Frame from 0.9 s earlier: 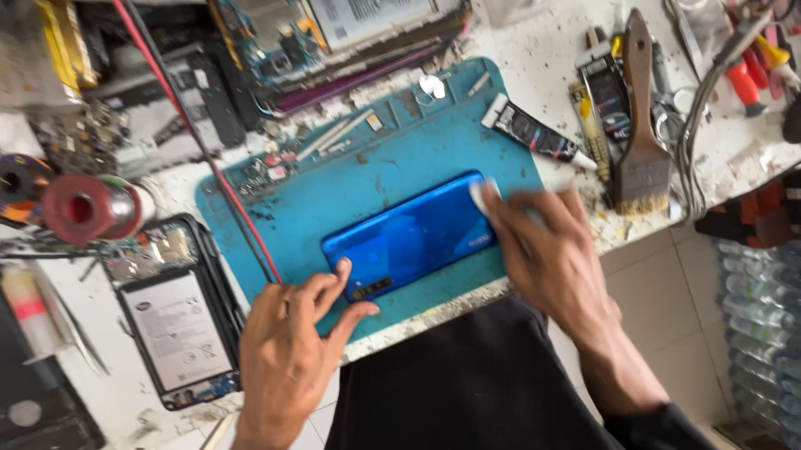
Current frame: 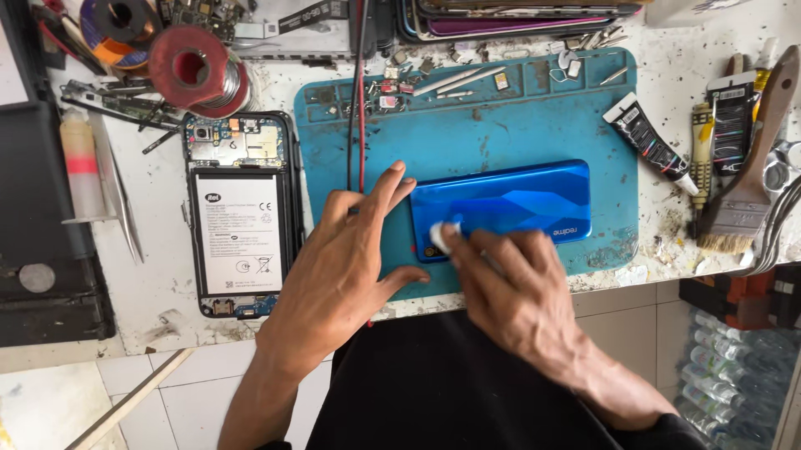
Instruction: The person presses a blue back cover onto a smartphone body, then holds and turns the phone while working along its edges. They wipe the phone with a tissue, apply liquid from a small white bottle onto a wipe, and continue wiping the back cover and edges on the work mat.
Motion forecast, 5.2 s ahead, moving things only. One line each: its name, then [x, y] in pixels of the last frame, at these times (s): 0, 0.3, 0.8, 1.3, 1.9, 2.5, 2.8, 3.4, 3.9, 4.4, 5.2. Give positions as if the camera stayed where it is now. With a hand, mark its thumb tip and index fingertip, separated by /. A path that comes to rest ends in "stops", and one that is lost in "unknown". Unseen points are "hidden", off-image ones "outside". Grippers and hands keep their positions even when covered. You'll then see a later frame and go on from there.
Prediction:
white tissue: [444, 236] [418, 239] [423, 210] [415, 189] [452, 185] [555, 160] [560, 240] [568, 201] [571, 199] [506, 169] [447, 240]
left hand: [422, 281]/[396, 161] [430, 274]/[396, 150] [437, 274]/[389, 148] [427, 274]/[387, 156] [423, 277]/[384, 161] [419, 276]/[375, 160] [417, 275]/[371, 157] [415, 272]/[371, 155] [420, 270]/[379, 152] [418, 267]/[383, 150] [427, 282]/[407, 157]
right hand: [460, 262]/[442, 224] [451, 252]/[416, 219] [449, 229]/[415, 203] [446, 234]/[433, 183] [480, 220]/[467, 179] [575, 195]/[567, 163] [583, 249]/[562, 221] [569, 236]/[567, 213] [544, 230]/[541, 197] [502, 212]/[494, 176] [463, 273]/[442, 232]

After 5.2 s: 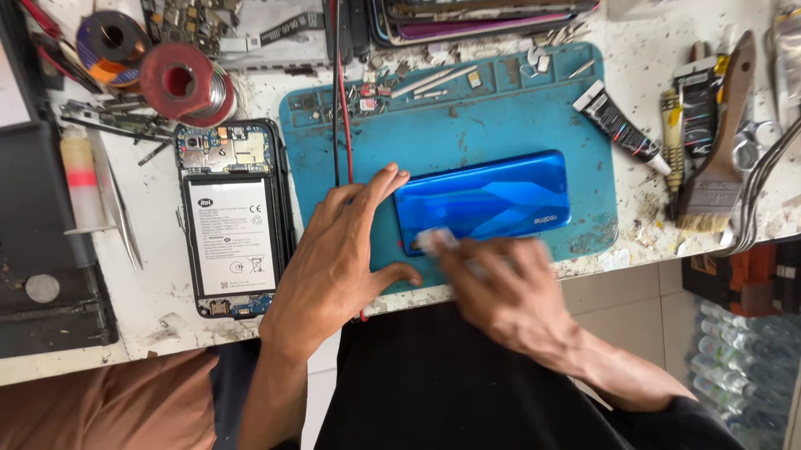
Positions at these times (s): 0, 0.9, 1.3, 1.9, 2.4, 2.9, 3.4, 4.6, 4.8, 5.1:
blue smartphone: [482, 202] [482, 202] [482, 202] [482, 202] [482, 202] [482, 202] [472, 221] [473, 239] [469, 240] [456, 238]
white tissue: [434, 240] [461, 234] [415, 263] [528, 227] [547, 204] [540, 131] [515, 114] [577, 179] [573, 169] [399, 260]
left hand: [418, 283]/[389, 162] [419, 299]/[385, 160] [410, 314]/[379, 164] [403, 306]/[365, 165] [397, 270]/[360, 159] [388, 262]/[358, 163] [392, 271]/[369, 201] [393, 285]/[399, 250] [385, 283]/[389, 253] [373, 275]/[378, 249]
right hand: [453, 272]/[428, 233] [477, 270]/[454, 234] [436, 297]/[411, 256] [534, 256]/[524, 226] [546, 234]/[546, 200] [540, 164]/[544, 128] [530, 135]/[527, 106] [587, 206]/[584, 194] [542, 206]/[541, 188] [447, 282]/[436, 260]

